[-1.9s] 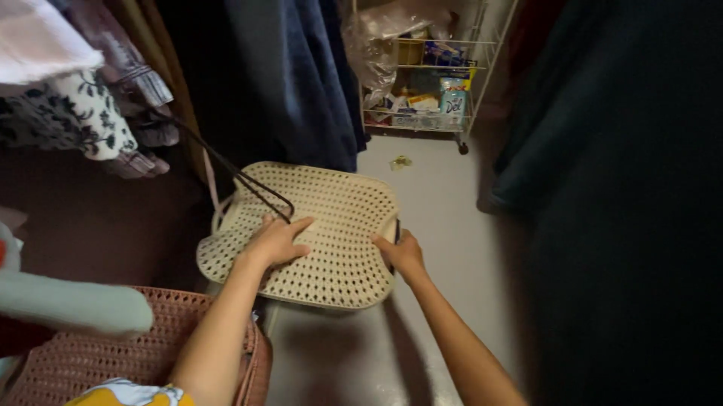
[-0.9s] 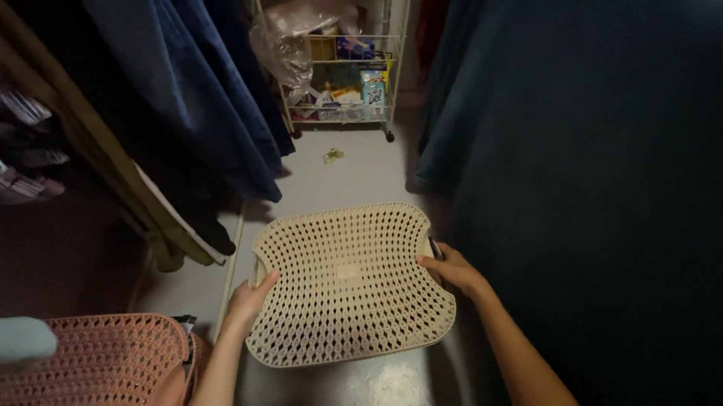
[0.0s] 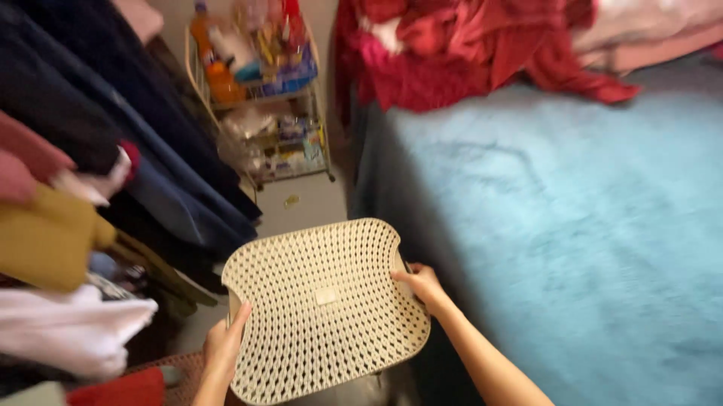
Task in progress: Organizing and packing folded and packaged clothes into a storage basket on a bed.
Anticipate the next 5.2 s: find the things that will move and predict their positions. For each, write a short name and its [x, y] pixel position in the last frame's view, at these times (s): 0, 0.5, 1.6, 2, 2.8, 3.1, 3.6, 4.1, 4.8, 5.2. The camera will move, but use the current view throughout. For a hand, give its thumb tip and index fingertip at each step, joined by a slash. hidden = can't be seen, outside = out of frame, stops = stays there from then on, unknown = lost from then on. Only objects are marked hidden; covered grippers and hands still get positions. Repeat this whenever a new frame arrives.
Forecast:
beige perforated basket lid: [325, 304] [315, 286] [488, 68] [513, 27] [472, 16] [466, 5] outside outside outside outside
beige storage basket: [328, 316] [319, 300] [475, 109] [502, 66] outside stops
left hand: [248, 301]/[247, 311] [211, 303]/[224, 319] [346, 137]/[349, 151] [404, 108]/[399, 125] [358, 75]/[335, 72] [364, 61]/[349, 62] [305, 32]/[302, 27] [280, 7]/[274, 3] [428, 27]/outside [513, 49]/[516, 17]
right hand: [395, 271]/[403, 266] [396, 250]/[405, 248] [549, 60]/[549, 79] [566, 23]/[571, 39] [577, 63]/[598, 56] [564, 72]/[569, 76] [536, 20]/[541, 13] outside [469, 39]/[486, 15] [521, 70]/[535, 48]

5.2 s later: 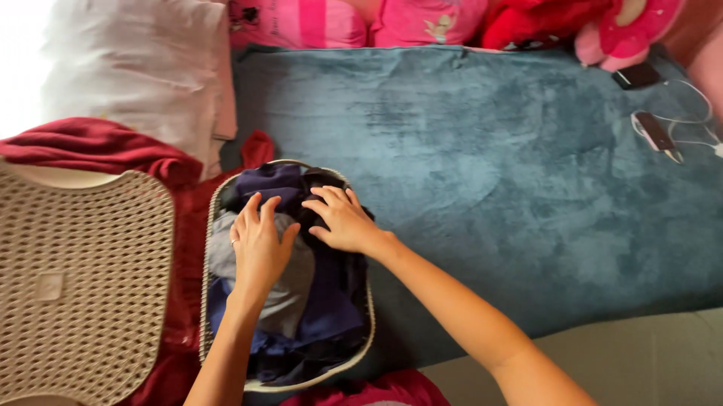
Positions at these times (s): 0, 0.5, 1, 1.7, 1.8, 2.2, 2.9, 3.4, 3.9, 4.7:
small black garment: [337, 203] [337, 203] [347, 194] [464, 149] [483, 139] [484, 125] [450, 166] [426, 76] [558, 116] [558, 116]
black garment with white logo: hidden [346, 170] [346, 170] [346, 170] [346, 170] [346, 170] [346, 170] [346, 170] [340, 196] [365, 142]
left hand: [295, 227]/[274, 199] [320, 208]/[316, 184] [310, 206]/[303, 202] [370, 224]/[359, 174] [403, 212]/[369, 161] [381, 159]/[384, 161] [354, 144]/[356, 145] [334, 169]/[332, 165] [321, 221]/[307, 197] [298, 147]/[300, 143]
right hand: [311, 233]/[306, 205] [328, 244]/[325, 194] [341, 223]/[340, 209] [406, 122]/[402, 127] [422, 113]/[412, 114] [450, 115]/[435, 97] [383, 178]/[378, 176] [422, 51]/[424, 44] [331, 195]/[321, 182] [354, 102]/[348, 107]

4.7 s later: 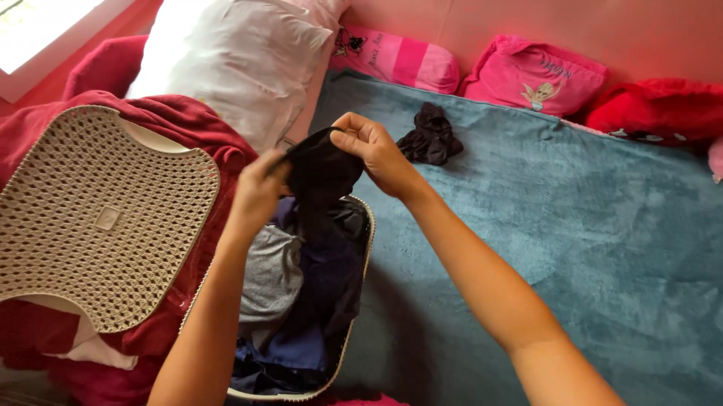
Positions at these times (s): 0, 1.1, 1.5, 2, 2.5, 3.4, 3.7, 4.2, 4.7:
black garment with white logo: [322, 169] [235, 193] [225, 202] [378, 164] [441, 99] [454, 77] [378, 163] stops
left hand: [288, 166]/[292, 163] [137, 123]/[164, 117] [76, 122]/[108, 125] [280, 168]/[275, 126] [382, 131]/[386, 96] [392, 45]/[390, 33] [364, 117]/[357, 91] [286, 240]/[276, 206] [279, 283]/[268, 277]
right hand: [337, 131]/[334, 135] [378, 132]/[373, 121] [354, 162]/[350, 152] [465, 56]/[460, 43] outside [505, 30]/[516, 26] [385, 189]/[380, 168] [335, 243]/[331, 221] [313, 279]/[304, 235]

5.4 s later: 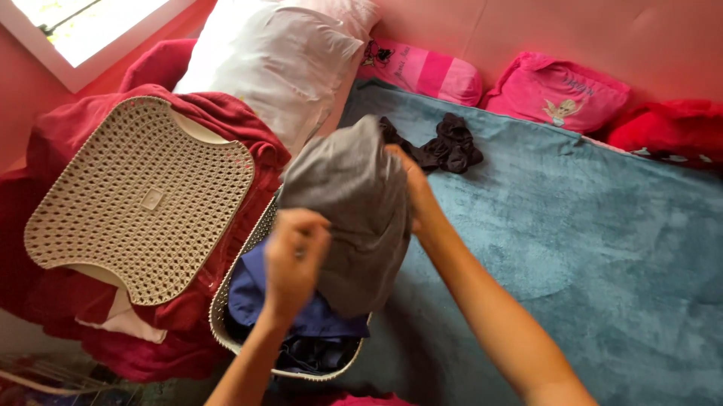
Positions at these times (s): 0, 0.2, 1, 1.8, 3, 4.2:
gray garment: [350, 214] [364, 208] [411, 126] [530, 188] [380, 62] [380, 62]
dark purple underwear: [322, 184] [322, 184] [322, 184] [322, 184] [327, 166] [410, 159]
left hand: [324, 233]/[321, 222] [336, 178]/[324, 155] [371, 74]/[362, 65] [428, 205]/[431, 166] [303, 172]/[304, 171] [386, 113]/[386, 114]
right hand: [391, 151]/[379, 157] [410, 136]/[414, 123] [527, 70]/[512, 60] [655, 65]/[631, 86] [340, 198]/[344, 195] [432, 207]/[434, 203]

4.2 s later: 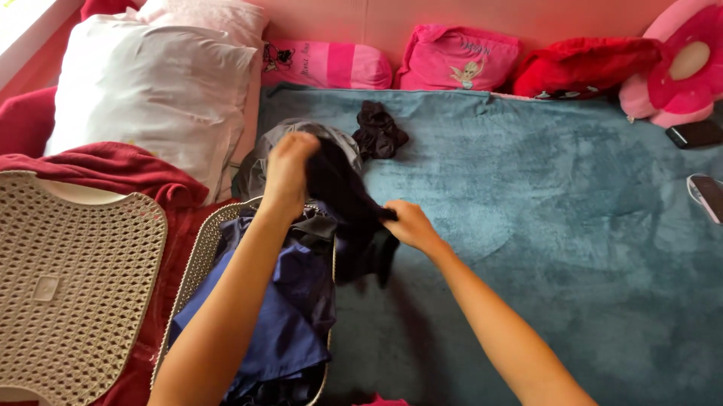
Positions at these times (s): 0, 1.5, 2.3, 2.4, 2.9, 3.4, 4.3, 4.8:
dark purple underwear: [348, 209] [425, 163] stops
blue shorts: [271, 310] [278, 304] [355, 164] [384, 158] [426, 178] [363, 93] [277, 181] [277, 181]
slate navy shorts: [320, 293] [320, 293] [320, 293] [320, 293] [320, 293] [320, 293] [294, 279] [335, 224]
left hand: [312, 141]/[312, 142] [279, 204]/[283, 201] [276, 202]/[270, 202] [285, 165]/[285, 163] [338, 126]/[350, 124] [327, 90]/[310, 45] [312, 185]/[307, 171] [340, 180]/[330, 164]
right hand: [378, 219]/[379, 213] [335, 293]/[305, 254] [429, 85]/[429, 72] [470, 76]/[475, 64] [501, 104]/[508, 111] [380, 70]/[390, 19] [301, 219]/[295, 173] [400, 91]/[386, 83]

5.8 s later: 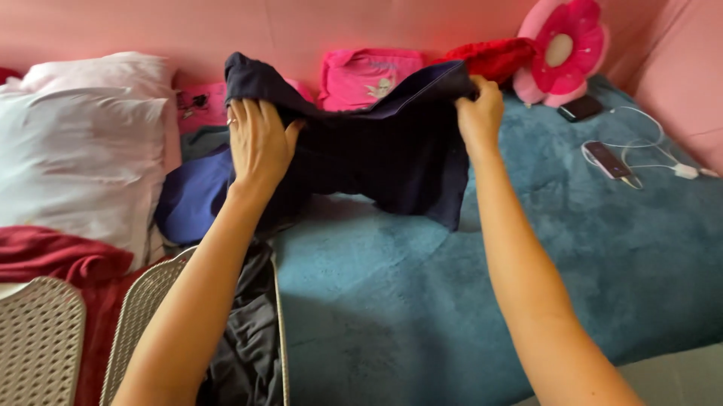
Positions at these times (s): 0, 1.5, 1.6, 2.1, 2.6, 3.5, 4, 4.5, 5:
slate navy shorts: [367, 147] [141, 218] stops
black shorts: [243, 333] [206, 394] [205, 389] [209, 303] [267, 211] [297, 132] [270, 224] [263, 230] [290, 182]
left hand: [302, 124]/[264, 99] [213, 335]/[206, 317] [207, 323]/[198, 308] [190, 223]/[182, 214] [241, 221]/[239, 215] [197, 97]/[192, 85] [288, 185]/[303, 156] [259, 183]/[265, 182] [241, 239]/[228, 202]
right hand: [460, 95]/[467, 79] [235, 307]/[213, 295] [243, 307]/[216, 294] [260, 171]/[251, 158] [367, 61]/[356, 58] [425, 23]/[416, 16] [293, 169]/[280, 146] [324, 243]/[325, 239] [318, 108]/[308, 108]

